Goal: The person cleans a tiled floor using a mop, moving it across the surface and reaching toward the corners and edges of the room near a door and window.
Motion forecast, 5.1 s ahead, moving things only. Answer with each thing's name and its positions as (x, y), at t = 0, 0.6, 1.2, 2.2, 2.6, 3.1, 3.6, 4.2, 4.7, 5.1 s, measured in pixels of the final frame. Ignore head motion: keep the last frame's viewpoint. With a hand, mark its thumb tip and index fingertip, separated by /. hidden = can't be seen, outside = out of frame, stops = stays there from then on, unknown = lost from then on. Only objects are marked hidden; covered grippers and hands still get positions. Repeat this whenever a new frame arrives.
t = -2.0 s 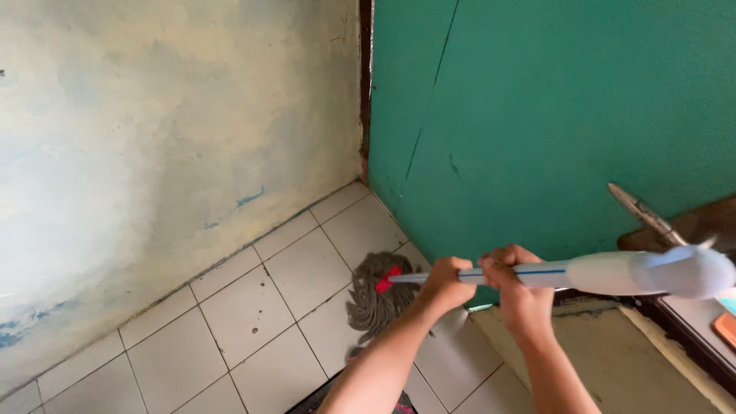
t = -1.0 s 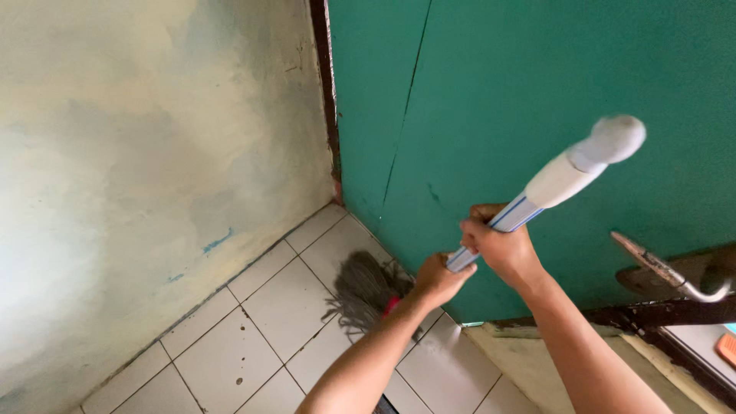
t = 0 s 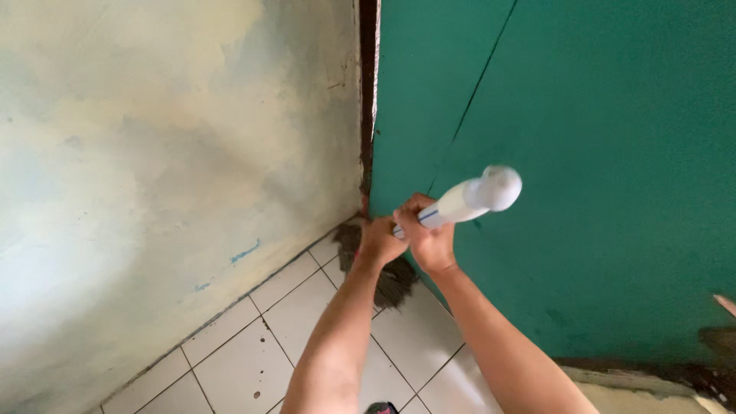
string mop with blue and white handle: (403, 229) (374, 277) (444, 338) outside outside outside outside outside outside outside
left hand: (411, 230)/(405, 228) (375, 278)/(371, 270) (430, 325)/(428, 329) outside outside outside outside outside outside outside
right hand: (400, 213)/(406, 222) (386, 261)/(400, 270) (469, 351)/(490, 362) outside outside outside outside outside outside outside

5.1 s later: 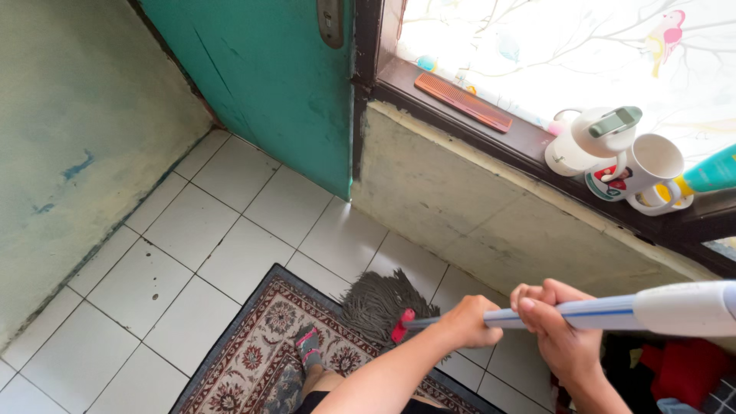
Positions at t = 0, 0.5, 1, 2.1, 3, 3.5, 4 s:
string mop with blue and white handle: (501, 319) (406, 260) (530, 308) (361, 222) (635, 356) (691, 398) (532, 344)
left hand: (496, 329)/(495, 328) (394, 263)/(394, 258) (516, 313)/(510, 313) (363, 233)/(358, 223) (617, 358)/(603, 355) (671, 401)/(658, 401) (503, 338)/(498, 335)
right hand: (525, 300)/(551, 322) (422, 261)/(442, 276) (575, 306)/(601, 329) (367, 224)/(381, 233) (682, 368)/(710, 397) outside (587, 366)/(600, 387)

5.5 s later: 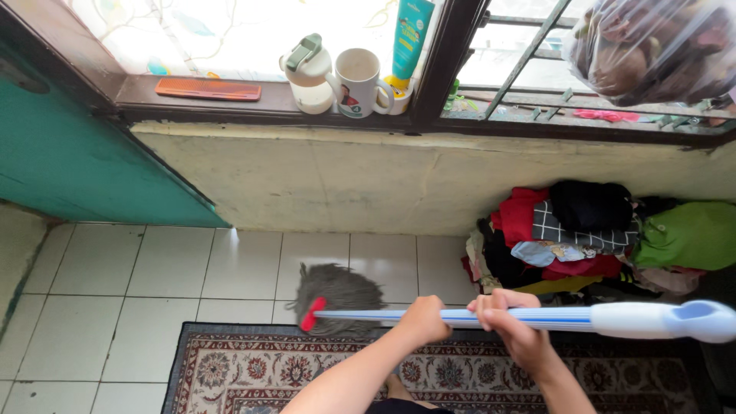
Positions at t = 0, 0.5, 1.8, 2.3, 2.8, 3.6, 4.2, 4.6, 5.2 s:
string mop with blue and white handle: (458, 316) (559, 323) (385, 295) (492, 268) (441, 269) (290, 294) (353, 272) (306, 246) (279, 247)
left hand: (446, 325)/(442, 321) (544, 332)/(542, 332) (371, 302)/(371, 300) (498, 274)/(491, 276) (445, 277)/(445, 277) (292, 297)/(293, 294) (364, 285)/(368, 284) (314, 261)/(314, 258) (289, 258)/(286, 257)
right hand: (488, 312)/(508, 325) (601, 319)/(628, 340) (405, 292)/(420, 302) (501, 269)/(525, 282) (463, 268)/(478, 277) (289, 301)/(297, 309) (352, 257)/(372, 270) (304, 228)/(321, 237) (281, 229)/(287, 240)

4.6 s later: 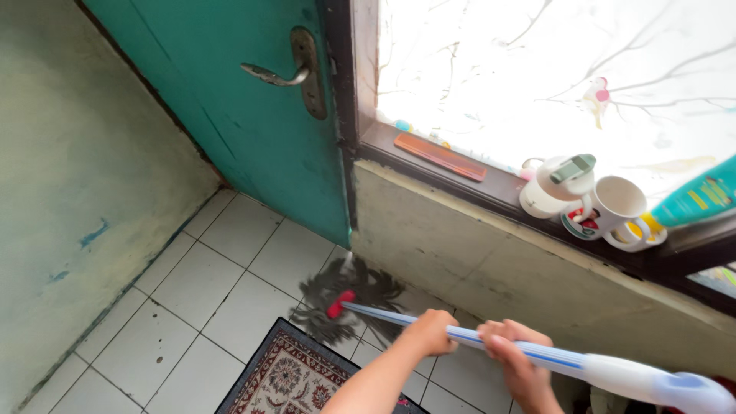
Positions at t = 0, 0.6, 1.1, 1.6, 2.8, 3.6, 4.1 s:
string mop with blue and white handle: (465, 336) (429, 316) (471, 344) (339, 279) (223, 269) (246, 203) (167, 290)
left hand: (452, 341)/(451, 338) (424, 322)/(419, 319) (468, 361)/(465, 360) (344, 289)/(344, 286) (235, 277)/(237, 285) (265, 215)/(268, 218) (179, 301)/(183, 304)
right hand: (495, 337)/(509, 355) (456, 314)/(457, 327) (481, 289)/(486, 311) (340, 281)/(351, 293) (214, 245)/(218, 250) (223, 176)/(236, 178) (161, 263)/(168, 270)

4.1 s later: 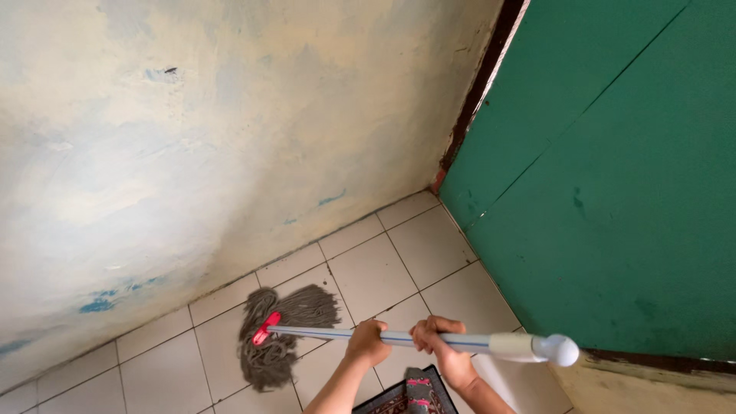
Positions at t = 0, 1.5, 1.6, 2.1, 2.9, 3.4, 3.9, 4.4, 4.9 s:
string mop with blue and white handle: (397, 338) (345, 265) (335, 268) (398, 246) (464, 253) (295, 302) (328, 362) (335, 368) (267, 407)
left hand: (385, 337)/(386, 341) (351, 274)/(351, 268) (339, 275)/(336, 276) (401, 250)/(401, 248) (468, 261)/(468, 261) (307, 299)/(308, 304) (331, 358)/(325, 366) (370, 362)/(362, 367) (288, 401)/(288, 413)
right hand: (427, 332)/(431, 344) (354, 247)/(363, 259) (348, 249)/(354, 263) (408, 226)/(405, 240) (478, 244)/(488, 265) (290, 294)/(296, 309) (335, 367)/(331, 378) (316, 380)/(318, 404) outside

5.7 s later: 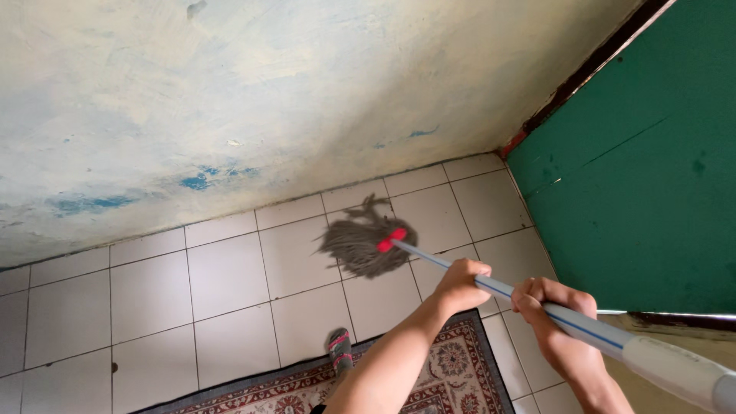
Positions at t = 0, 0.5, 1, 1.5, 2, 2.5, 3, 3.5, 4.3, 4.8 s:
string mop with blue and white handle: (497, 287) (483, 306) (393, 337) (519, 320) (431, 345) (322, 365) (391, 349) (318, 349) (287, 351) (390, 319)
left hand: (484, 283)/(481, 290) (471, 307)/(471, 317) (379, 333)/(381, 341) (528, 322)/(515, 327) (427, 352)/(427, 360) (323, 361)/(316, 371) (386, 361)/(386, 363) (320, 342)/(313, 352) (292, 346)/(284, 354) (401, 309)/(395, 318)
right hand: (522, 299)/(534, 317) (519, 304)/(537, 325) (421, 335)/(417, 342) (544, 326)/(552, 339) (457, 351)/(475, 370) (337, 380)/(336, 387) (417, 355)/(424, 377) (332, 351)/(333, 369) (297, 348)/(301, 363) (402, 327)/(406, 356)

